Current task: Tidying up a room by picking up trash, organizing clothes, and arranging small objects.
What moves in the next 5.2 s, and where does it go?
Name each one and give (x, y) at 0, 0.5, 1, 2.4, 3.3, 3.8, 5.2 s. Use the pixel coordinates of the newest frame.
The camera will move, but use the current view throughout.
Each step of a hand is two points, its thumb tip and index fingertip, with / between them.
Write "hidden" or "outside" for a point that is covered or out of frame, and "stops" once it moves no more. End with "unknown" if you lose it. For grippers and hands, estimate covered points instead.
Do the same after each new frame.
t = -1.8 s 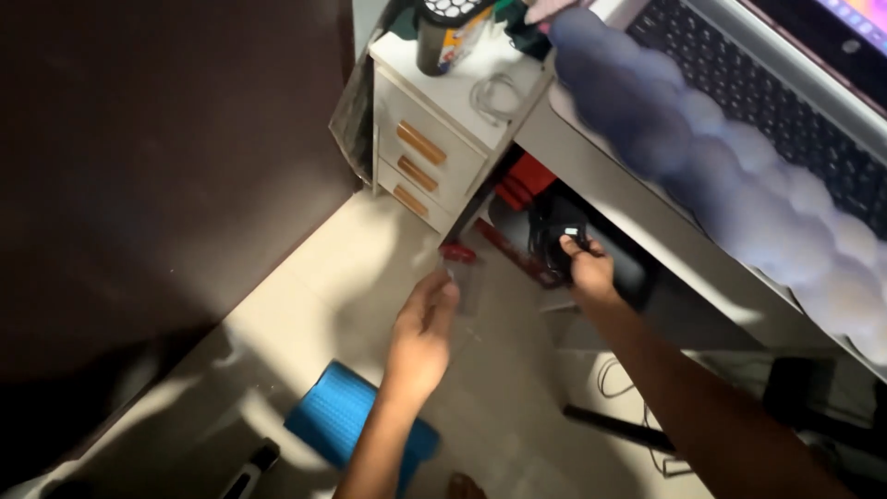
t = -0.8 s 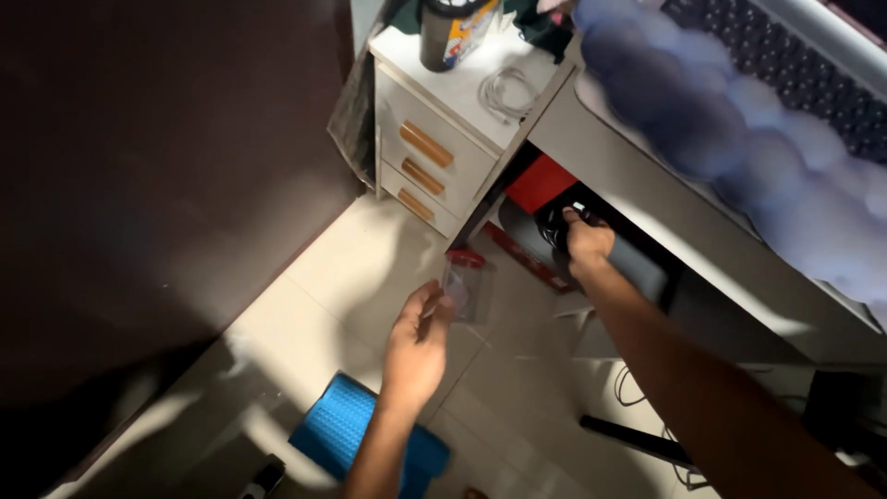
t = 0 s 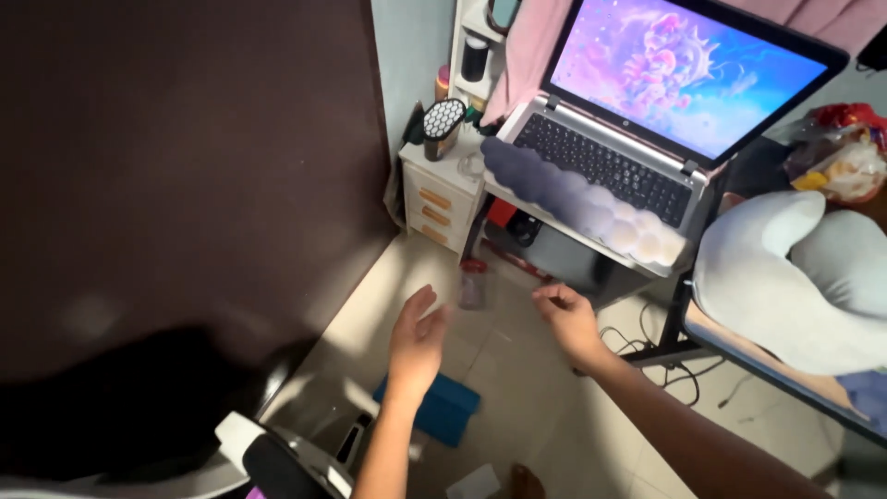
clear plastic jar: (474, 287) (474, 287) (474, 287) (461, 414) (479, 413) (559, 401) outside
red jar lid: (474, 265) (474, 265) (474, 265) (447, 393) (477, 391) (578, 381) outside
white piece of paper: (474, 484) (474, 484) (474, 484) (474, 484) (540, 404) (606, 369) hidden
left hand: (442, 310)/(428, 288) (435, 319)/(424, 313) (433, 320)/(422, 314) (488, 410)/(448, 409) (510, 429)/(479, 402) (594, 470)/(560, 388) unknown
right hand: (535, 295)/(535, 296) (505, 305)/(507, 302) (475, 292)/(498, 281) (507, 477)/(507, 461) (540, 409)/(546, 402) (617, 413)/(611, 384) unknown

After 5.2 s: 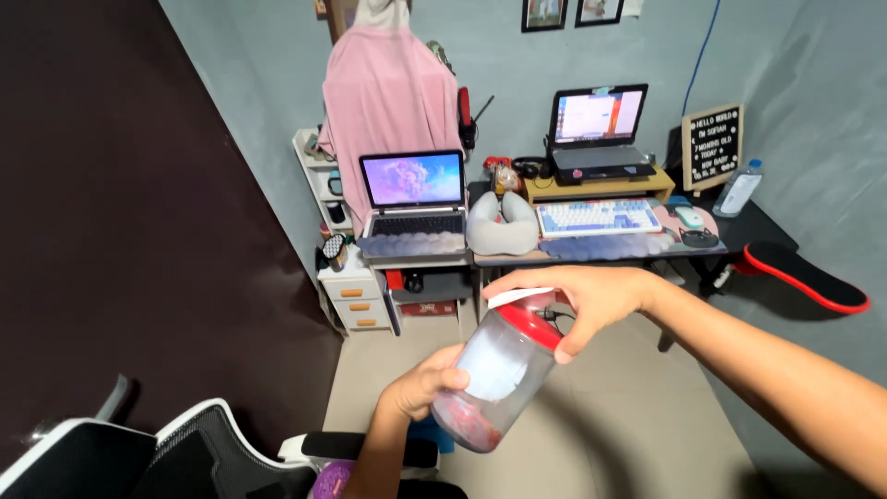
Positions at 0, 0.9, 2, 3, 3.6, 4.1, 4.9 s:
clear plastic jar: (495, 380) (514, 361) (546, 390) outside outside outside outside
red jar lid: (531, 326) (552, 311) (577, 346) outside outside outside outside
white piece of paper: (520, 295) (593, 337) hidden hidden hidden hidden hidden
left hand: (467, 382)/(503, 354) (509, 384)/(504, 324) (544, 437)/(530, 348) outside outside/(677, 439) outside/(697, 464) outside
right hand: (561, 367)/(486, 302) (567, 342)/(515, 286) (601, 344)/(567, 284) outside/(831, 475) outside/(774, 444) outside/(744, 463) outside

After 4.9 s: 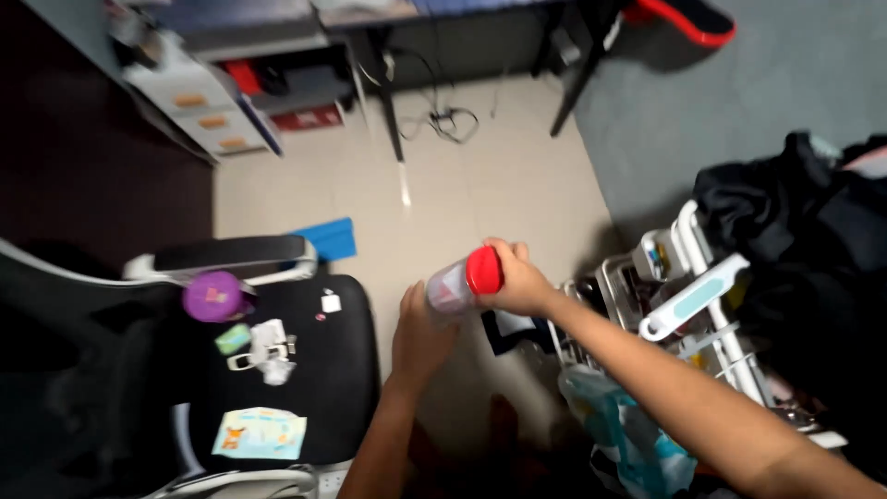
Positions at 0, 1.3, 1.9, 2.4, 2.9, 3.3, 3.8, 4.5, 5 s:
clear plastic jar: (457, 284) (438, 301) (454, 299) (515, 343) (541, 360) hidden hidden hidden hidden
red jar lid: (484, 270) (453, 297) (470, 299) (530, 345) (550, 369) stops
container with purple lid: (216, 297) (214, 296) (366, 290) (476, 343) (514, 371) stops
navy and white garment: (516, 330) (516, 330) (516, 330) (516, 330) (516, 330) (516, 330) (486, 304) (491, 213) (725, 160)
left hand: (457, 324)/(420, 280) (215, 305)/(231, 316) (355, 305)/(348, 308) (463, 346)/(458, 343) (499, 371)/(497, 369) (480, 359)/(471, 348) (454, 337)/(443, 325) (481, 217)/(483, 208) (658, 137)/(665, 91)
right hand: (475, 307)/(488, 239) (444, 317)/(463, 275) (457, 319)/(484, 279) (517, 361)/(541, 330) (542, 384)/(562, 352) (526, 349)/(522, 337) (503, 297)/(504, 293) (508, 232)/(517, 187) (806, 116)/(827, 67)

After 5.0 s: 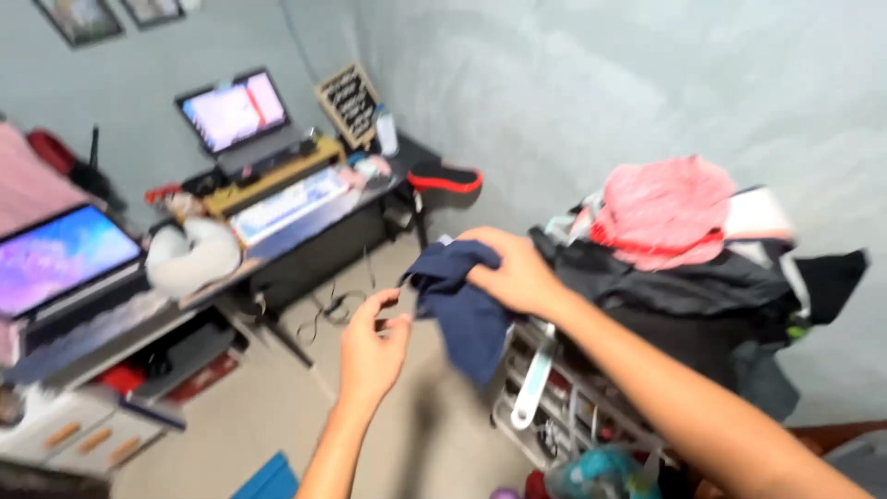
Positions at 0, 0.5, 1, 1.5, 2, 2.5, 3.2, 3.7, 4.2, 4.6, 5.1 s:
navy and white garment: (462, 298) (678, 183) (679, 194) (701, 181) hidden hidden hidden hidden hidden hidden hidden
left hand: (405, 314)/(393, 287) (652, 239)/(653, 175) (645, 261)/(655, 205) (547, 227)/(526, 179) outside/(129, 478) outside outside outside outside outside outside
right hand: (468, 268)/(460, 241) (666, 250)/(655, 196) (668, 244)/(668, 211) (612, 204)/(617, 167) (265, 417)/(249, 379) outside outside outside outside outside outside

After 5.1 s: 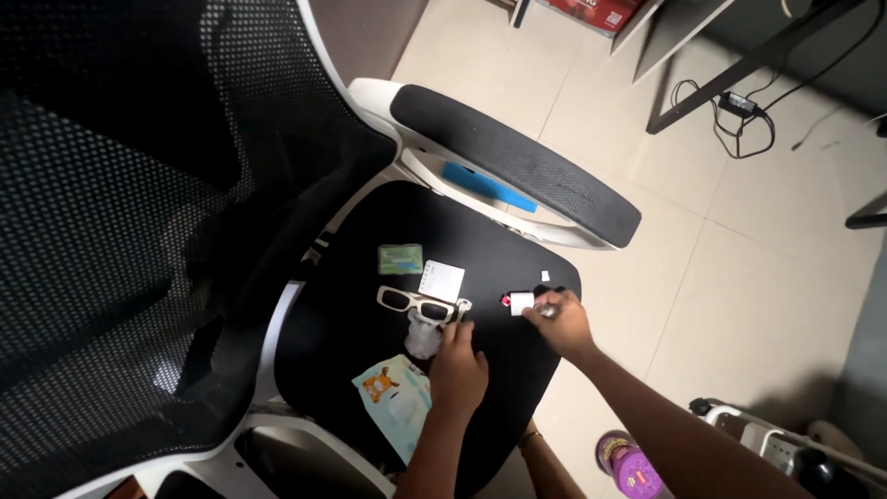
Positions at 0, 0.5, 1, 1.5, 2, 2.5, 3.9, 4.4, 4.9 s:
crumpled white tissue: (547, 310) (557, 287) (531, 307) (459, 347) (407, 272) (391, 329) (455, 280) (465, 276) (501, 263)
small green plastic case: (401, 259) (401, 259) (401, 259) (401, 259) (396, 258) (373, 315) (364, 353) (380, 344) (389, 292)
mini white desk calendar: (442, 280) (442, 280) (442, 280) (442, 280) (442, 280) (442, 280) (438, 287) (435, 283) (449, 263)
small white square box: (521, 302) (473, 306) (473, 306) (473, 306) (473, 306) (473, 306) hidden hidden hidden
small white earbuds: (462, 308) (453, 322) (444, 336) (435, 351) (382, 340) hidden hidden hidden hidden
small pink trinket: (506, 299) (506, 299) (506, 302) (428, 352) (358, 363) hidden hidden hidden hidden
left hand: (479, 352)/(469, 323) (482, 341)/(472, 313) (448, 354)/(446, 345) (422, 328)/(435, 328) (343, 338)/(371, 325) (356, 330)/(368, 313) (374, 384)/(362, 351) (385, 368)/(386, 342) (384, 299)/(395, 285)
right hand: (528, 313)/(539, 301) (537, 292)/(540, 283) (518, 310)/(524, 299) (446, 355)/(446, 342) (408, 273)/(404, 235) (383, 330)/(388, 310) (440, 287)/(458, 271) (452, 277)/(464, 263) (467, 275)/(479, 275)

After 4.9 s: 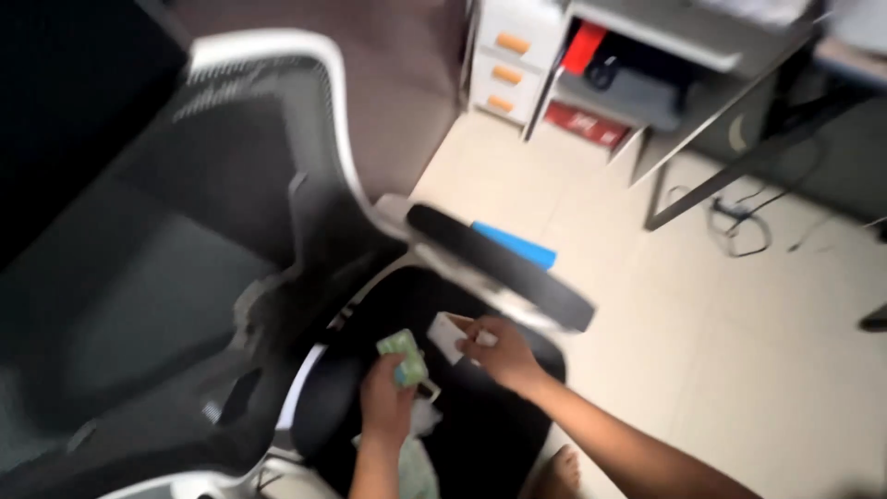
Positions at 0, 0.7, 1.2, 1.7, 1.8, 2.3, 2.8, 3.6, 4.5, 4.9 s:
crumpled white tissue: (485, 337) outside outside outside outside hidden hidden hidden hidden hidden
small green plastic case: (403, 358) (769, 156) outside outside outside outside outside outside (592, 64) (564, 122)
mini white desk calendar: (450, 335) outside outside outside outside outside outside outside hidden hidden
small white square box: hidden hidden hidden hidden hidden hidden hidden outside (618, 60) (587, 115)
left hand: (398, 362)/(408, 352) (782, 146)/(782, 142) outside outside outside outside outside outside (595, 46)/(598, 54) (564, 100)/(569, 105)
right hand: (462, 345)/(473, 347) outside outside outside outside outside outside outside (653, 103)/(656, 108) (696, 40)/(684, 36)

